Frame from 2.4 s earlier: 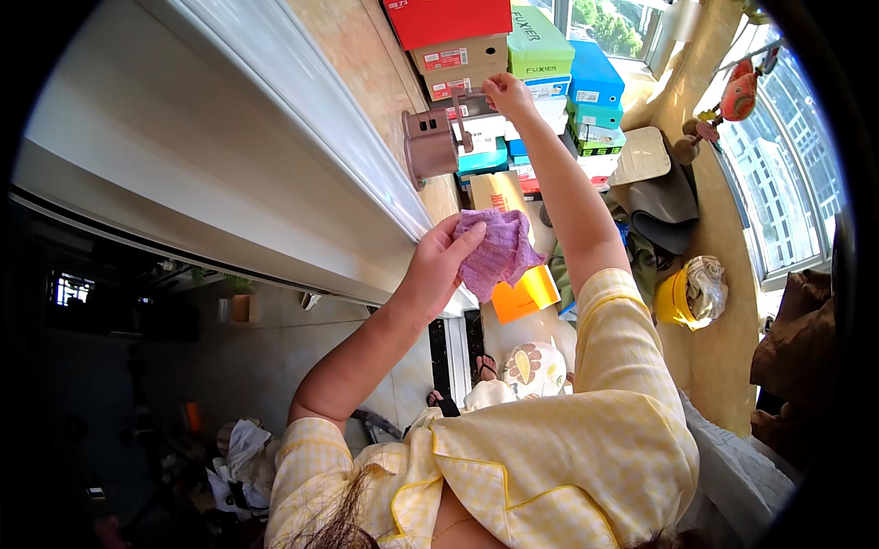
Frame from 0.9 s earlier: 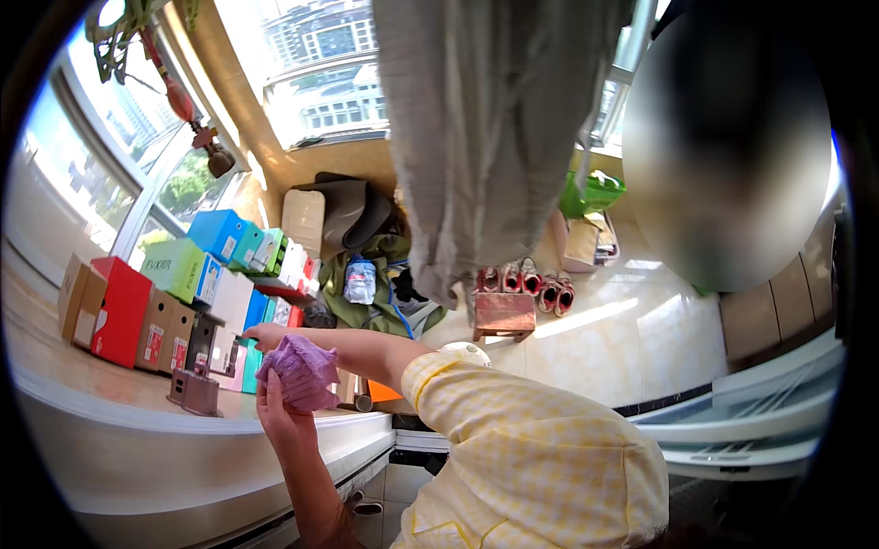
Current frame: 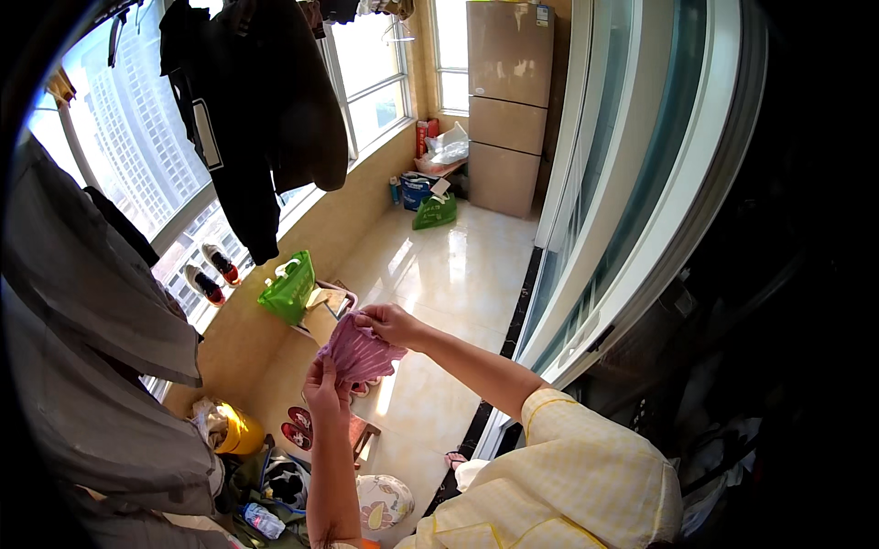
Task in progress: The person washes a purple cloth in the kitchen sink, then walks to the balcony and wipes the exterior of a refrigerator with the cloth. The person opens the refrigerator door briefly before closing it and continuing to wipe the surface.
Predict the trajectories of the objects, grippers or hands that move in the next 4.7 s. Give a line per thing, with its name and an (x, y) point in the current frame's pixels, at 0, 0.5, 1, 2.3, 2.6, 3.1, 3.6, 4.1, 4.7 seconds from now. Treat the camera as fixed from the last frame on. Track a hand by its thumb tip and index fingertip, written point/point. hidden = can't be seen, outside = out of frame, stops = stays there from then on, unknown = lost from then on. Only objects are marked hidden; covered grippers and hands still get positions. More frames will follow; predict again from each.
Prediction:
purple cloth: (361, 350) (414, 251) (477, 200) (509, 129) (510, 126) stops
left hand: (324, 358)/(329, 350) (386, 239)/(396, 240) (458, 187)/(461, 189) (499, 121)/(504, 122) (503, 115)/(505, 116) (509, 117)/(512, 117) (508, 114)/(511, 116) (504, 114)/(508, 119) (500, 114)/(504, 119)
right hand: (355, 319)/(352, 326) (424, 217)/(414, 231) (493, 184)/(484, 194) (517, 125)/(513, 121) (517, 119)/(513, 122) (516, 117)/(513, 118) stops

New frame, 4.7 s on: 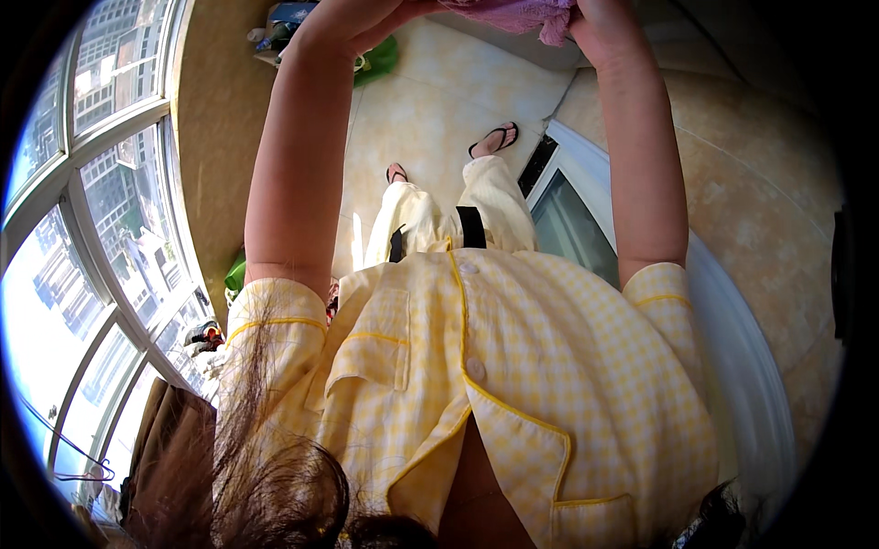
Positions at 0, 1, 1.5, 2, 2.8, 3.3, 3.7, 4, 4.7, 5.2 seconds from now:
purple cloth: (515, 12) (505, 4) outside outside outside outside outside outside hidden hidden

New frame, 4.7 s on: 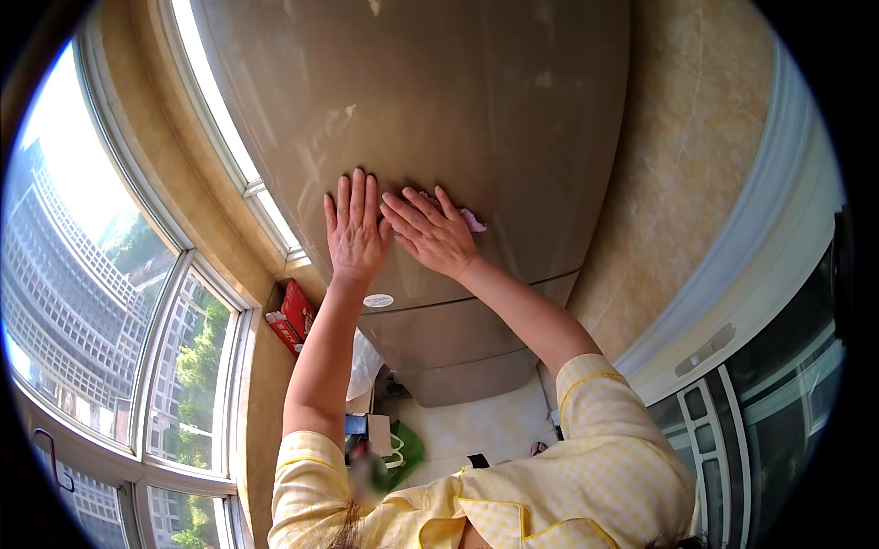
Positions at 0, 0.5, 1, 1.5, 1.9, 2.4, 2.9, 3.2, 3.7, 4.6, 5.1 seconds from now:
purple cloth: (442, 215) (480, 116) (524, 61) (480, 98) (411, 165) (405, 178) (513, 88) (402, 78) (332, 51) (359, 267) (444, 203)
left hand: (388, 213)/(370, 176) (383, 217)/(364, 183) (377, 216)/(357, 183) (386, 217)/(366, 180) (407, 160)/(396, 139) (342, 163)/(348, 161) (377, 167)/(377, 159) (332, 191)/(335, 184) (301, 224)/(304, 217) (317, 306)/(318, 299) (363, 272)/(367, 251)
right hand: (405, 229)/(387, 203) (456, 121)/(456, 83) (498, 46)/(522, 14) (453, 95)/(449, 61) (421, 114)/(411, 113) (420, 129)/(427, 136) (534, 59)/(525, 57) (368, 138)/(362, 95) (302, 99)/(291, 61) (363, 289)/(339, 264) (420, 236)/(411, 203)

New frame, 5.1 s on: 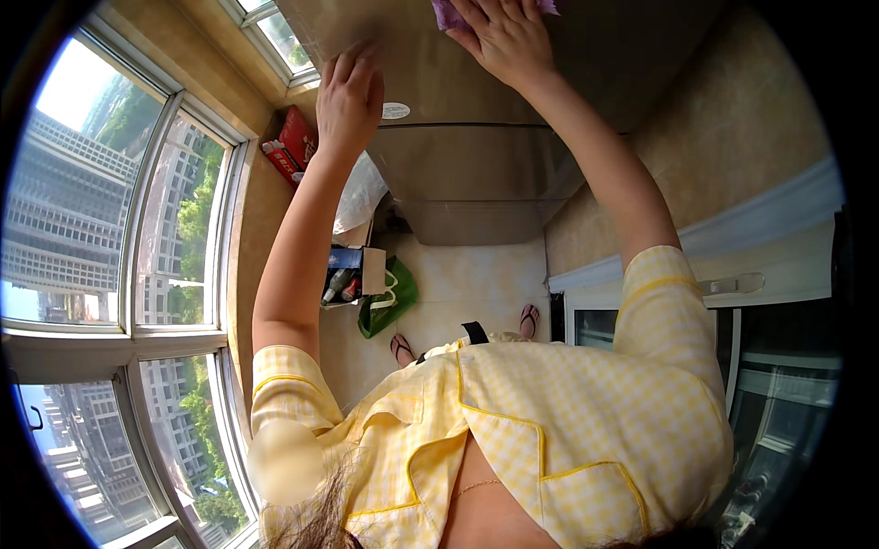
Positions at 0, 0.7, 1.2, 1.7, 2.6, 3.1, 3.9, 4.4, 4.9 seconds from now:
purple cloth: (492, 8) (471, 98) (661, 48) (677, 38) (673, 43) (639, 72) (698, 3) hidden hidden
left hand: (376, 72)/(384, 48) (424, 19)/outside (404, 23)/outside (541, 14)/outside (617, 9)/outside unknown
right hand: (455, 40)/(449, 0) (462, 128)/(454, 100) (608, 44)/(643, 34) (627, 26)/(663, 19) (624, 33)/(662, 28) (589, 68)/(628, 59) outside unknown

